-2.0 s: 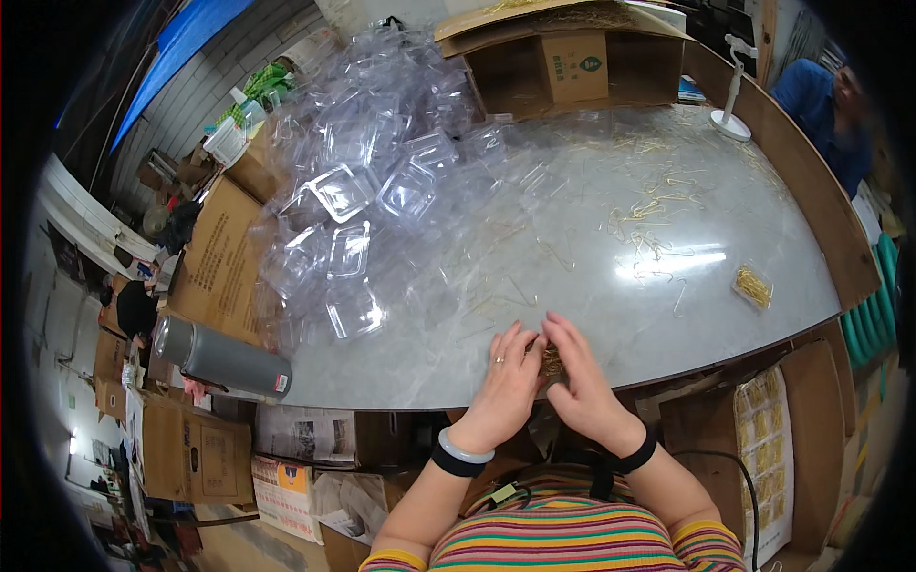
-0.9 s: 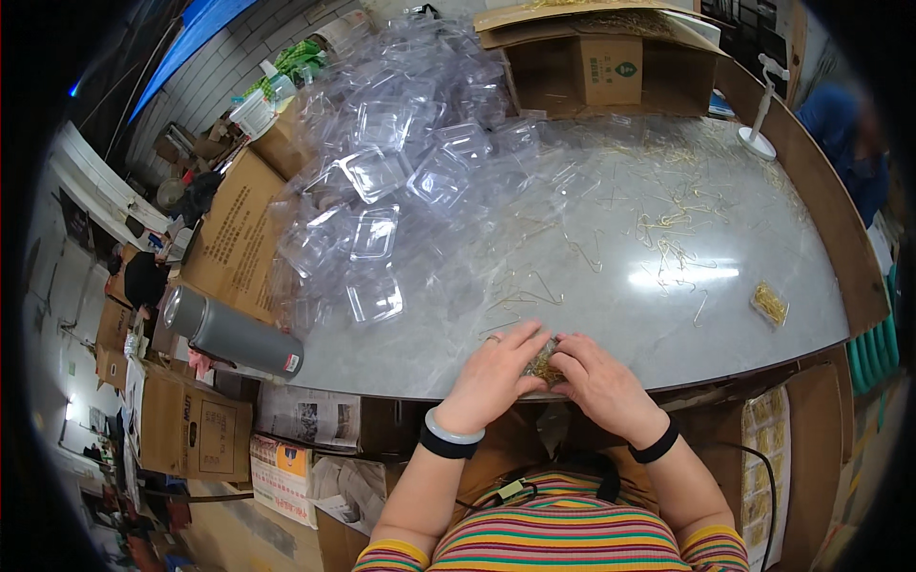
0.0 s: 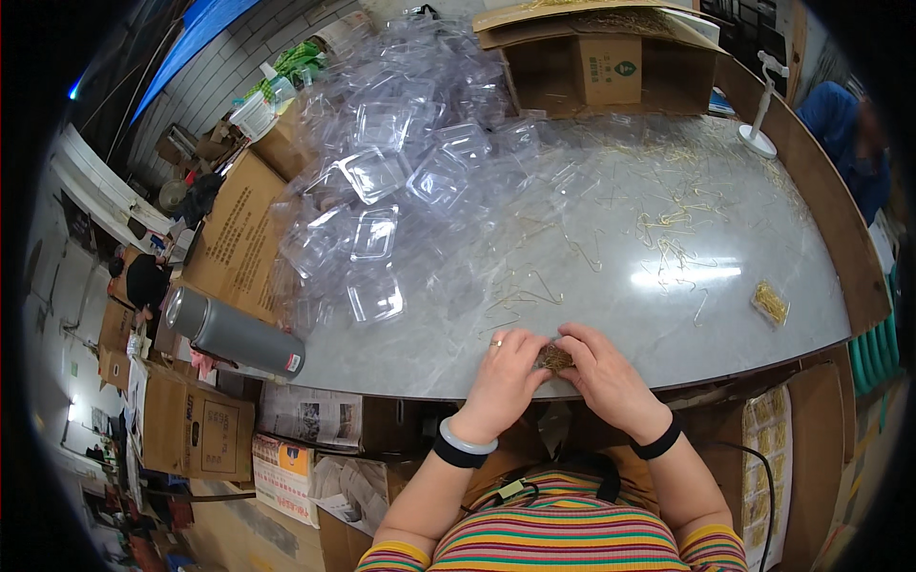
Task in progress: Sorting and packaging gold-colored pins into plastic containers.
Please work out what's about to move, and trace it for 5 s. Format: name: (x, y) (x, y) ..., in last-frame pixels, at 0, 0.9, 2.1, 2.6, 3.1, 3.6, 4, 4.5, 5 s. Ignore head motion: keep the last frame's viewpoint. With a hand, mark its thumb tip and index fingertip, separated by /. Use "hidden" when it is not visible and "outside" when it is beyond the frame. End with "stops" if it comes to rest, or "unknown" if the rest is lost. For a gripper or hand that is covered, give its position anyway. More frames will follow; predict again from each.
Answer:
bunch of gold pins: (554, 357) (582, 354) (554, 366) (567, 361) (545, 368) (563, 361) (563, 359) (572, 356) (579, 351)
left hand: (542, 374)/(545, 336) (565, 384)/(565, 329) (559, 383)/(549, 316) (557, 381)/(564, 332) (551, 392)/(543, 314) (547, 378)/(548, 326) (548, 372)/(547, 314) (564, 387)/(558, 319) (565, 378)/(557, 321)
right hand: (563, 376)/(562, 343) (585, 377)/(598, 328) (568, 379)/(566, 348) (566, 382)/(574, 326) (566, 375)/(560, 349) (573, 375)/(561, 347) (567, 377)/(563, 341) (575, 374)/(568, 332) (573, 368)/(581, 325)

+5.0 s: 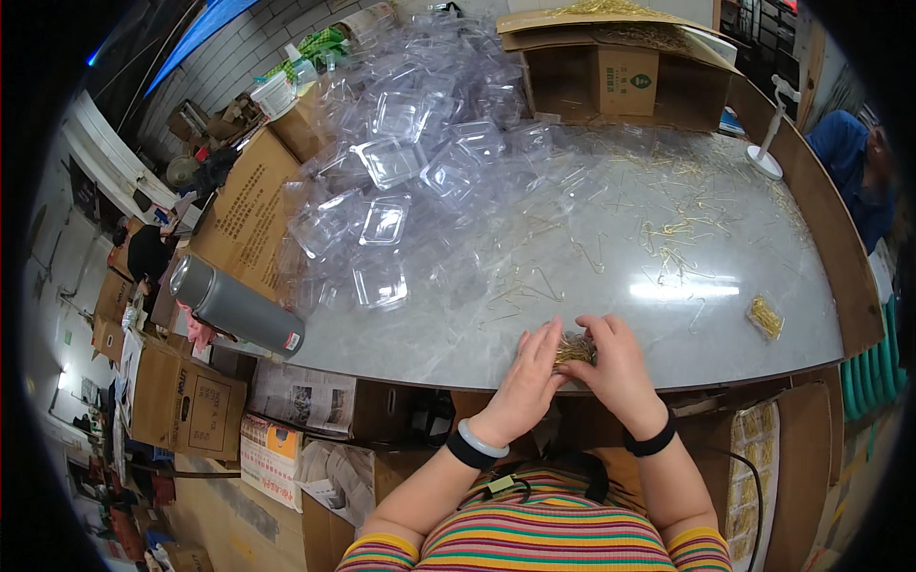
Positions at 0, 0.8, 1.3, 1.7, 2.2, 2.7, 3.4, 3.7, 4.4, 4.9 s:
bunch of gold pins: (575, 349) (573, 345) (572, 342) (572, 348) (539, 379) (528, 425) (558, 362) (558, 361) (565, 349) (572, 348)
clear plastic container: hidden hidden (456, 288) (479, 370) (543, 423) (529, 422) (560, 364) (560, 361) (566, 353) (572, 352)
left hand: (559, 375)/(557, 318) (545, 373)/(549, 319) (450, 295)/(446, 309) (448, 372)/(444, 382) (519, 413)/(521, 417) (508, 399)/(532, 389) (555, 385)/(545, 337) (555, 385)/(545, 335) (544, 366)/(516, 312) (576, 380)/(557, 332)
right hand: (569, 366)/(579, 324) (569, 376)/(558, 342) (593, 355)/(586, 331) (596, 360)/(587, 334) (572, 390)/(550, 366) (554, 427)/(538, 406) (569, 389)/(573, 352) (584, 370)/(585, 336) (602, 350)/(607, 333) (606, 333)/(609, 329)

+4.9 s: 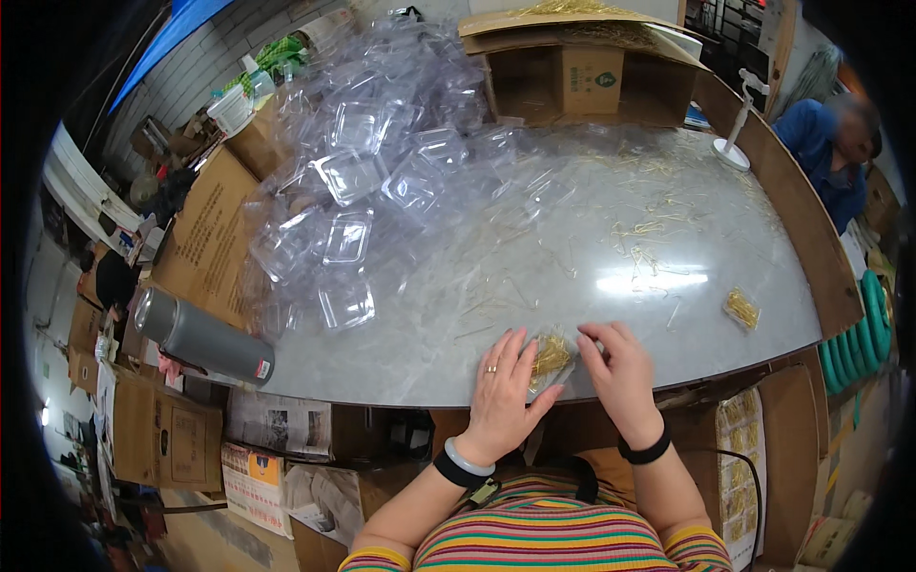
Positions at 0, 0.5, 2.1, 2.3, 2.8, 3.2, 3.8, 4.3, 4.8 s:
bunch of gold pins: (550, 357) (548, 371) (547, 359) (543, 367) (542, 370) (543, 365) (533, 367) (531, 372) (524, 377)
clear plastic container: (550, 362) (548, 373) (547, 360) (544, 366) (543, 373) (542, 370) (534, 372) (531, 376) (523, 381)
left hand: (556, 389)/(532, 343) (550, 398)/(534, 353) (548, 386)/(534, 349) (545, 393)/(532, 352) (545, 398)/(530, 349) (546, 398)/(532, 346) (543, 398)/(524, 351) (542, 397)/(525, 358) (541, 412)/(504, 335)
right hand: (583, 340)/(585, 335) (576, 353)/(575, 341) (597, 286)/(591, 268) (573, 337)/(575, 329) (562, 359)/(565, 349) (560, 363)/(555, 343) (553, 360)/(546, 333) (541, 367)/(535, 337) (532, 390)/(530, 349)

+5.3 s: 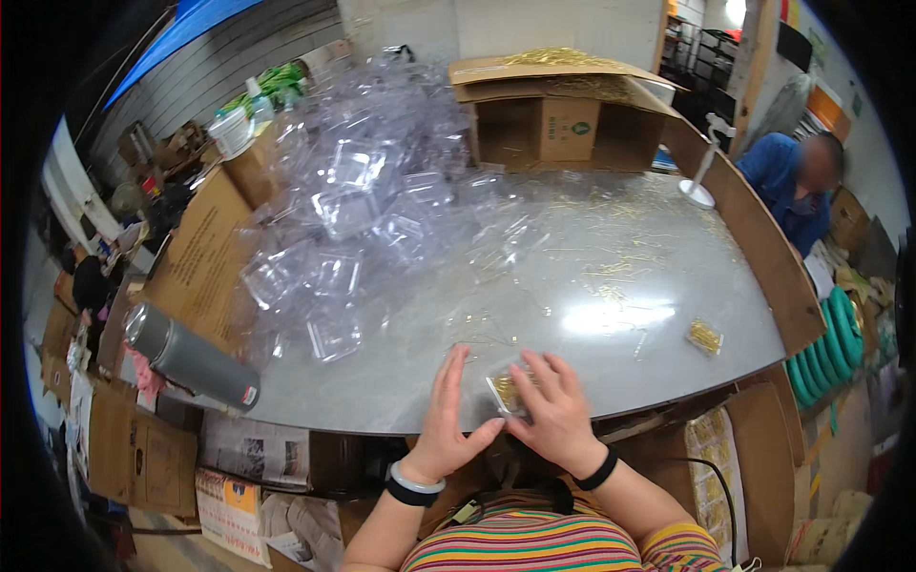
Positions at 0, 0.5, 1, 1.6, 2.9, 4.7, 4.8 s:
bunch of gold pins: (508, 390) (526, 384) (526, 384) (473, 373) (457, 364) stops
clear plastic container: (510, 392) (526, 385) (526, 385) (474, 376) (457, 365) stops
bunch of gold pins: (611, 282) (611, 282) (601, 286) (571, 350) (559, 366) (557, 390) (562, 386)
left hand: (499, 421)/(462, 351) (522, 428)/(512, 378) (507, 417)/(510, 382) (481, 423)/(490, 390) (550, 398)/(528, 348) (544, 408)/(549, 371) (541, 407)/(550, 373)
right hand: (508, 421)/(509, 373) (588, 350)/(619, 309) (576, 305)/(588, 277) (576, 359)/(580, 324) (555, 374)/(552, 338) (563, 405)/(557, 365) (556, 408)/(562, 353)

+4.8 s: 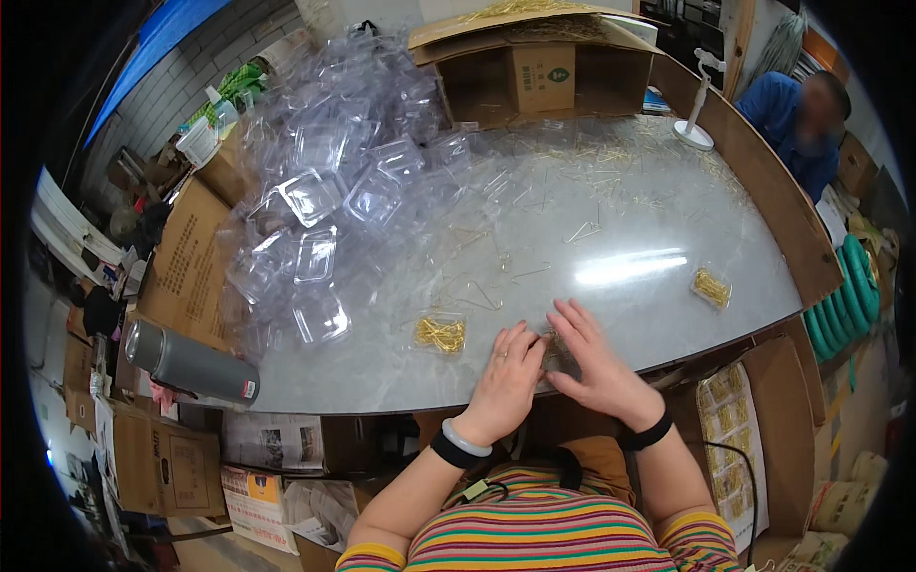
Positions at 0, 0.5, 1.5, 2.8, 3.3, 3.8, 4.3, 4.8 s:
bunch of gold pins: (441, 335) (441, 335) (441, 335) (441, 335) (441, 335) (441, 335) (449, 338) (452, 368)
clear plastic container: (441, 335) (441, 335) (441, 335) (441, 335) (441, 335) (441, 335) (448, 339) (452, 369)
bunch of gold pins: (551, 350) (529, 353) (531, 359) (530, 361) (519, 365) stops
left hand: (537, 372)/(544, 336) (523, 376)/(518, 326) (510, 381)/(511, 342) (522, 384)/(519, 332) (513, 379)/(506, 328) (531, 377)/(525, 329) (420, 344)/(408, 339) (421, 376)/(420, 373)
right hand: (551, 373)/(552, 314) (546, 356)/(546, 320) (554, 374)/(544, 338) (556, 363)/(539, 320) (536, 378)/(522, 348) (543, 378)/(529, 343) (547, 373)/(538, 348) (545, 371)/(534, 352)

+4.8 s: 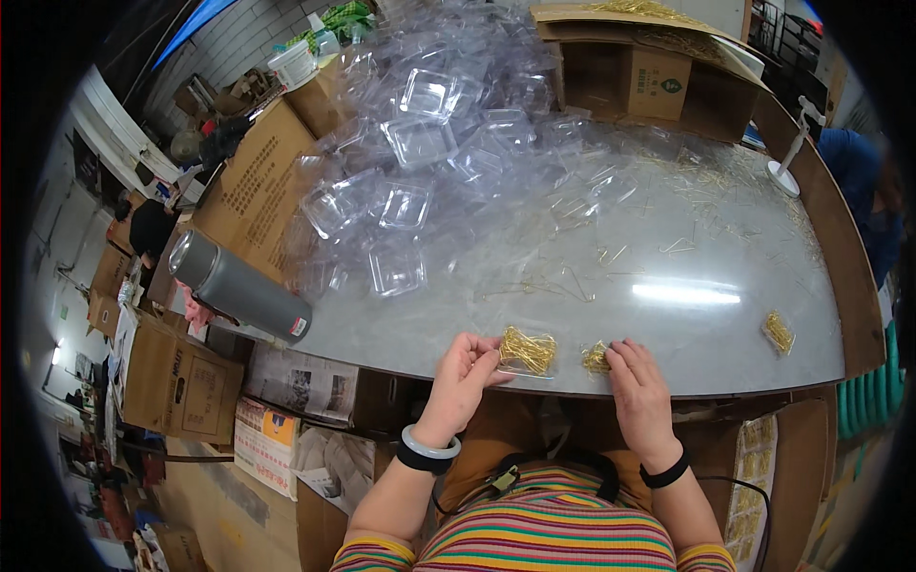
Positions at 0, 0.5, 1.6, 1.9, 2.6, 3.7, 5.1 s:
bunch of gold pins: (528, 350) (574, 426) (590, 349) (588, 352) (584, 353) (589, 355) (582, 365)
clear plastic container: (528, 352) (574, 425) (590, 352) (589, 355) (585, 355) (588, 359) (583, 367)
left hand: (494, 352)/(493, 349) (541, 426)/(542, 427) (581, 373)/(569, 316) (581, 375)/(573, 323) (574, 379)/(570, 328) (577, 383)/(579, 334) (579, 390)/(580, 335)
right hand: (617, 375)/(613, 354) (609, 377)/(600, 351) (601, 359)/(615, 320) (602, 369)/(616, 328) (606, 343)/(612, 319) (589, 365)/(602, 333) (590, 370)/(601, 335)

